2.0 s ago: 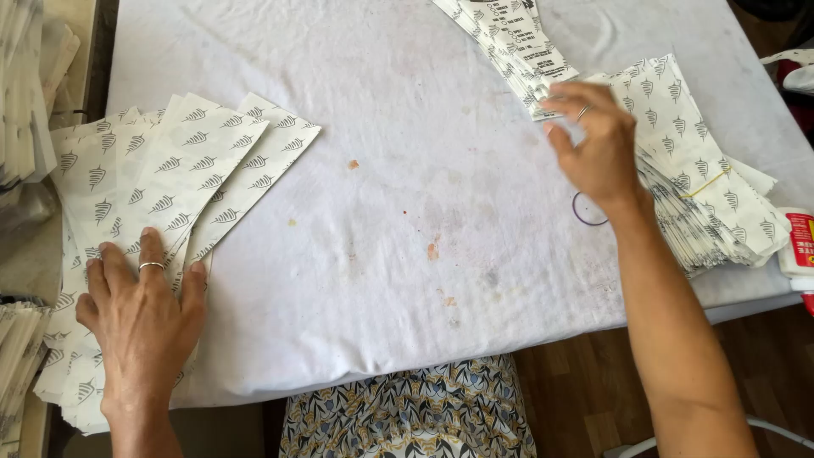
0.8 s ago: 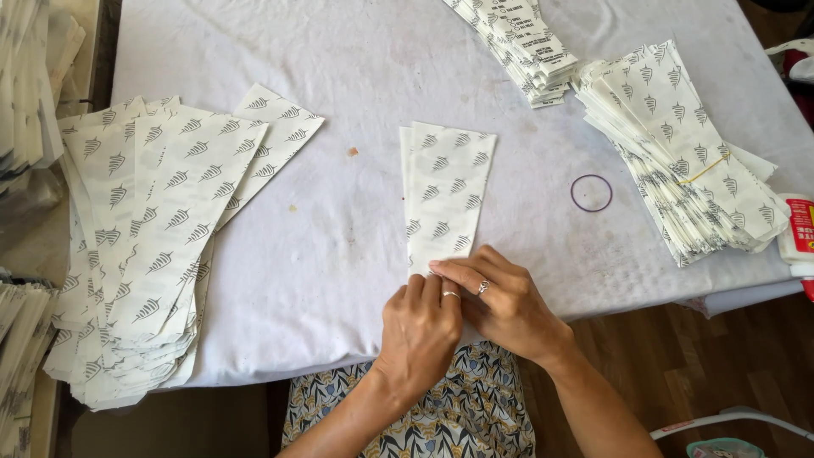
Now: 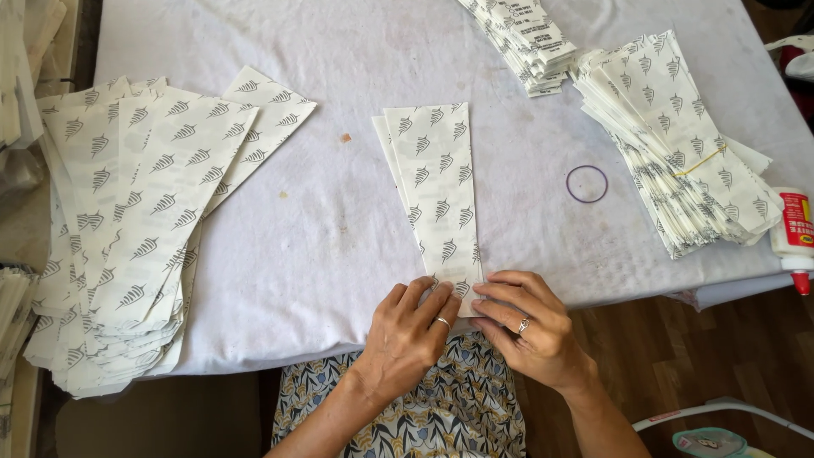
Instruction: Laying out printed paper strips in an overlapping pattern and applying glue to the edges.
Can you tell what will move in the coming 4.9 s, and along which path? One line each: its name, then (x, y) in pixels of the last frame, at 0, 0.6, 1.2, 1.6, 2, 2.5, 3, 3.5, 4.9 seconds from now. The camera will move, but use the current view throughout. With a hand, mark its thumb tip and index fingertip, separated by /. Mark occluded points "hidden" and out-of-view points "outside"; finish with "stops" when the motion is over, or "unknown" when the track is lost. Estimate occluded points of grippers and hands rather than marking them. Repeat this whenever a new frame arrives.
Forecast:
printed tapered paper strip: (398, 181) (398, 186) (396, 187) (447, 214) (448, 211) (448, 212) (449, 210) (449, 211) (560, 189)
printed tapered paper strip: (440, 206) (438, 206) (440, 215) (367, 210) (346, 209) stops
left hand: (446, 304)/(455, 296) (450, 321)/(450, 319) (451, 296)/(422, 267) (400, 296)/(383, 277) (465, 333)/(463, 317) (466, 314)/(459, 318) (458, 314)/(463, 309) (450, 316)/(462, 312) (397, 325)/(394, 311)
right hand: (474, 314)/(474, 304) (482, 315)/(478, 310) (494, 325)/(487, 322) (501, 319)/(494, 315) (489, 319)/(485, 314) (486, 310)/(491, 311) (494, 306)/(496, 300) (475, 305)/(491, 293) (574, 260)/(574, 258)

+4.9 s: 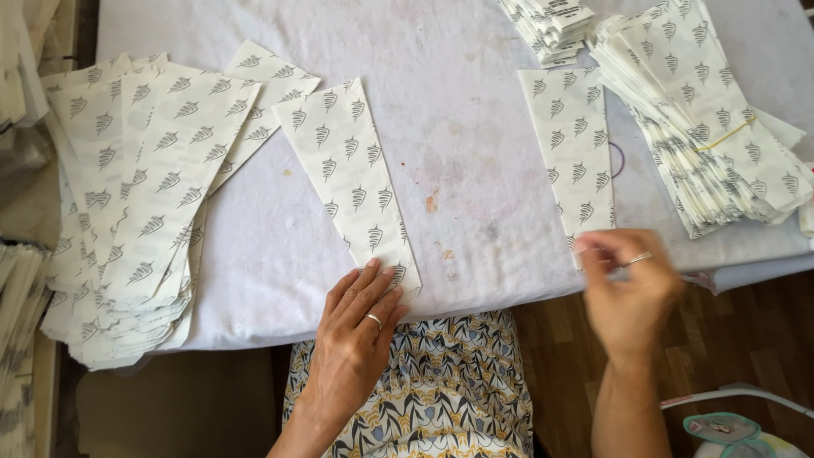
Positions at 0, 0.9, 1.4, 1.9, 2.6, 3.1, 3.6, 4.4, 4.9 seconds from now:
printed tapered paper strip: (350, 187) (371, 187) (370, 184) (431, 184) (474, 182) (474, 184) (477, 185) (525, 182) (524, 179)
left hand: (405, 305)/(402, 290) (404, 309)/(392, 282) (397, 302)/(391, 294) (478, 303)/(480, 291) (468, 298)/(483, 296) (492, 287)/(483, 293) (477, 290)/(489, 279) (261, 234)/(235, 218) (175, 242)/(81, 258)
right hand: (587, 239)/(587, 237) (406, 282)/(406, 256) (394, 302)/(402, 281) (488, 291)/(485, 285) (512, 292)/(507, 290) (507, 285)/(511, 284) (529, 283)/(528, 274) (558, 268)/(564, 266) (557, 264)/(569, 261)

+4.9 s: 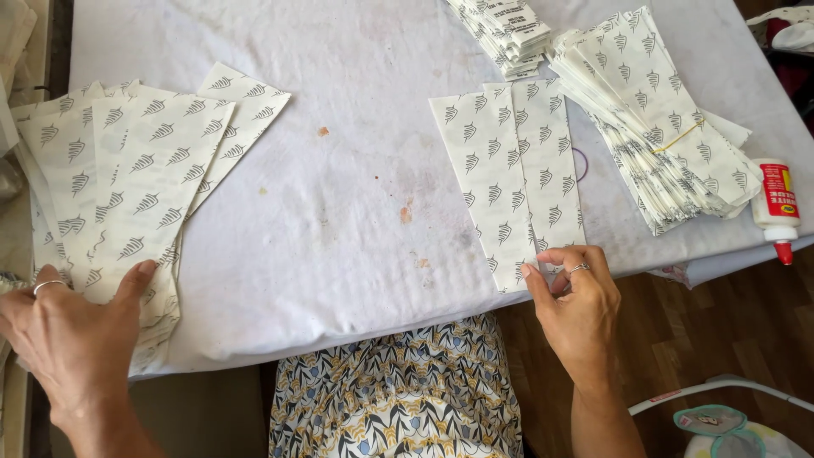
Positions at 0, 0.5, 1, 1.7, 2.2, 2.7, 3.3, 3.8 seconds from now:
printed tapered paper strip: hidden hidden hidden hidden (381, 252) (421, 242) (440, 199) (437, 204)
printed tapered paper strip: (149, 204) (160, 203) (167, 219) (180, 203) (339, 194) (384, 209) (347, 205) (350, 206)
loose pile of printed paper strips: (104, 229) (117, 221) (110, 236) (124, 240) stops
left hand: (151, 265)/(55, 286) (108, 271)/(75, 268) (91, 292)/(100, 292) (168, 260)/(120, 301) (343, 269)/(330, 260) (353, 259)/(350, 260) (336, 265)/(331, 281) (452, 318)/(457, 309)
right hand: (529, 267)/(540, 264) (524, 261)/(534, 257) (416, 268)/(416, 262) (417, 265)/(415, 259) (395, 261)/(396, 231) (435, 248)/(433, 246) (473, 259)/(482, 242) (478, 308)/(484, 302)

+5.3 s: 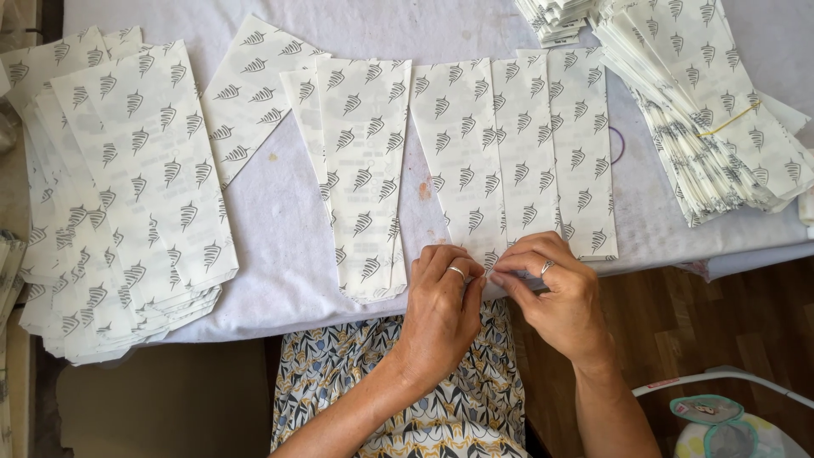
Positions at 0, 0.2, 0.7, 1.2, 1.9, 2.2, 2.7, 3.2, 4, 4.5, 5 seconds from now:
printed tapered paper strip: (364, 176) (364, 176) (361, 174) (347, 172) (342, 172) (345, 168) (348, 170) (361, 164) (340, 164) (350, 143) (399, 165)
printed tapered paper strip: hidden hidden hidden hidden hidden hidden hidden (319, 140) (289, 134) (299, 167) (250, 192)
printed tapered paper strip: hidden hidden hidden hidden hidden hidden hidden (290, 135) (228, 145) (248, 158) (166, 197)
left hand: (480, 276)/(480, 276) (465, 279)/(477, 278) (376, 243)/(317, 205) (342, 230)/(312, 200) (344, 230)/(329, 219) (343, 231)/(321, 212) (340, 232)/(319, 209) (356, 232)/(349, 241) (277, 217)/(277, 234) (306, 231)/(306, 245) (261, 236)/(242, 222)
right hand: (492, 269)/(498, 270) (502, 268)/(497, 273) (392, 269)/(408, 244) (379, 255)/(400, 223) (380, 256)/(398, 208) (389, 243)/(402, 206) (382, 248)/(394, 210) (376, 234)/(391, 203) (409, 202)/(418, 188) (384, 203)/(389, 200) (435, 197)/(441, 192)

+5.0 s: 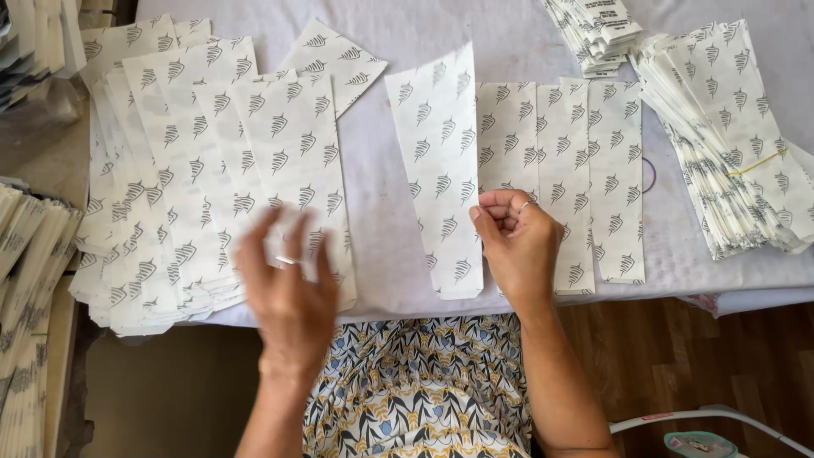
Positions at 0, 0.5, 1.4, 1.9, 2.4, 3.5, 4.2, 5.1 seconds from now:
printed tapered paper strip: (444, 174) (459, 188) stops
printed tapered paper strip: (299, 182) (299, 182) (299, 182) (299, 182) (299, 182) (315, 182) (343, 173) (412, 186)
left hand: (321, 229)/(307, 213) (470, 308)/(471, 295) (460, 305)/(467, 299) (472, 294)/(468, 295) (459, 292)/(467, 287) (364, 231)/(298, 201) (348, 203)/(322, 174) (420, 276)/(414, 271)
right hand: (478, 208)/(483, 204) (497, 221)/(502, 216) (496, 291)/(489, 290) (489, 291)/(492, 291) (489, 284)/(491, 284) (489, 283)/(483, 282) (487, 285)/(482, 282) (425, 306)/(428, 292)

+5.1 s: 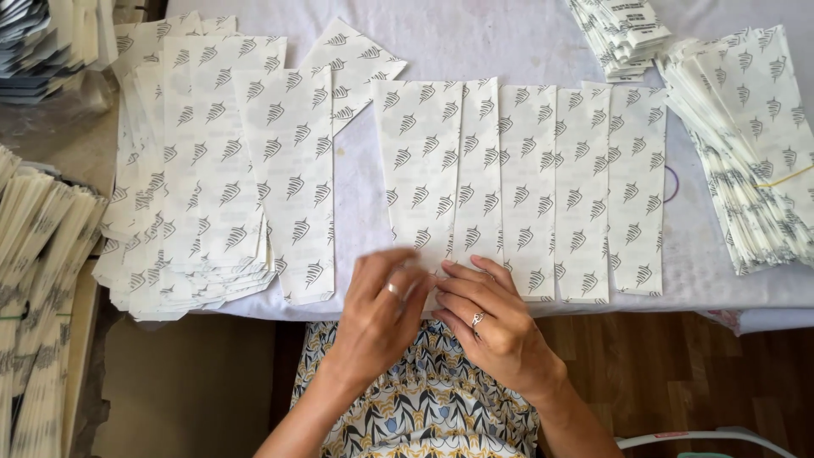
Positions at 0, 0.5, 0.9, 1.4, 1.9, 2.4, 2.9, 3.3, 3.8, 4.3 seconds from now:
printed tapered paper strip: (422, 187) (407, 192) stops
printed tapered paper strip: (294, 182) (294, 182) (294, 182) (294, 182) (293, 178) (343, 174) (355, 182) (355, 186) (360, 185) (366, 185)
left hand: (428, 278)/(422, 272) (407, 309)/(410, 305) (414, 295)/(411, 297) (366, 270)/(373, 256) (305, 223)/(287, 191) (345, 229)/(338, 205) (372, 301)/(372, 269) (361, 306)/(362, 288) (363, 288)/(356, 293) (296, 214)/(291, 196)
right hand: (432, 308)/(435, 294) (440, 306)/(436, 303) (435, 293)/(441, 298) (442, 293)/(436, 292) (441, 292)/(433, 289) (443, 289)/(432, 288) (380, 301)/(379, 275) (375, 301)/(381, 296) (375, 288)/(381, 291) (385, 290)/(381, 290)

